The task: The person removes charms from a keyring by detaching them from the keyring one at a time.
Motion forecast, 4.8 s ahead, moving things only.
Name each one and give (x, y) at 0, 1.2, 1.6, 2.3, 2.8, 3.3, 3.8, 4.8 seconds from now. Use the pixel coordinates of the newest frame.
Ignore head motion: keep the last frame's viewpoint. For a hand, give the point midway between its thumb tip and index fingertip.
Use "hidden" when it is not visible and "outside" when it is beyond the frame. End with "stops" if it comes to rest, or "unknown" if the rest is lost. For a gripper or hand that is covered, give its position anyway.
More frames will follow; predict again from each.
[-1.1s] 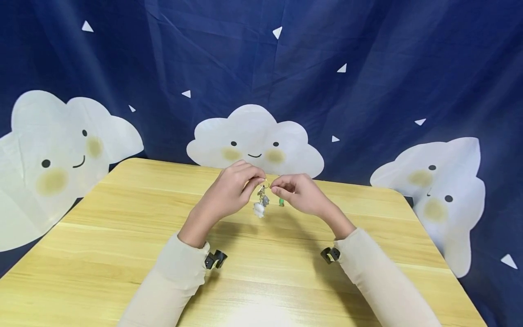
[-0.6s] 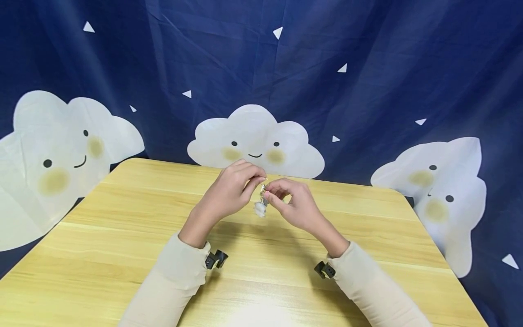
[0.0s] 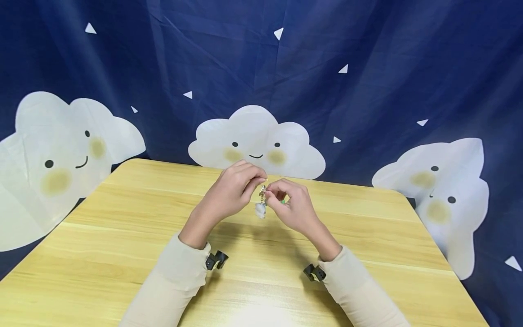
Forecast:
gold keyring with white charm: (261, 199) (262, 199) (265, 198) (267, 197) (265, 200) (263, 201) (265, 200) (274, 194)
right hand: (266, 195) (268, 191) (271, 189) (273, 188) (273, 189) (274, 191) (277, 190) (283, 183)

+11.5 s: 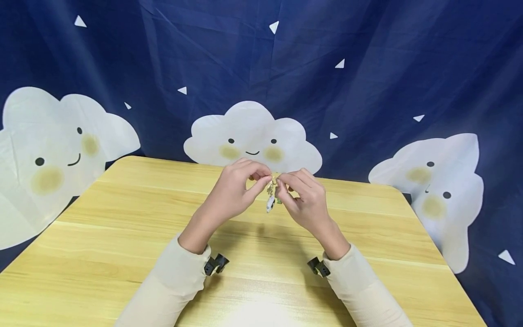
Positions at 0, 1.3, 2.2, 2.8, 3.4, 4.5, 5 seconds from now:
gold keyring with white charm: (271, 193) (265, 198) (259, 197) (254, 196) stops
gray star charm: (278, 193) (274, 195) (267, 197) (271, 193) (274, 199) (270, 206) (269, 204)
left hand: (268, 178) (266, 180) (260, 181) (255, 180) stops
right hand: (278, 182) (273, 184) (268, 187) (273, 181) (274, 188) (269, 198) (271, 195)

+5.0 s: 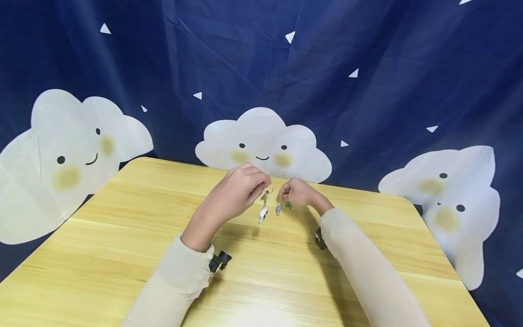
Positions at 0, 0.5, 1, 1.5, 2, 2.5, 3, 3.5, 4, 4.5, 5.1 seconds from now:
gold keyring with white charm: (265, 202) (264, 202) (265, 201) (265, 201) (264, 200) (264, 199) (263, 200) (268, 199) (267, 199) (272, 195) (273, 193)
right hand: (280, 200) (280, 199) (280, 194) (280, 193) (273, 197) (266, 197) (264, 196) (268, 190) (269, 190) (275, 185) (279, 181)

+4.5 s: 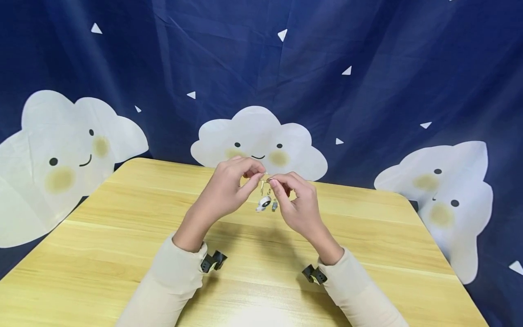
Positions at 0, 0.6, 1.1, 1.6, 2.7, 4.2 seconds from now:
gold keyring with white charm: (266, 193) (267, 191) (270, 192) (272, 193) (273, 195) (277, 195)
left hand: (261, 175) (261, 175) (262, 177) (262, 180) (262, 179) (272, 182)
right hand: (269, 184) (273, 180) (276, 179) (279, 180) stops

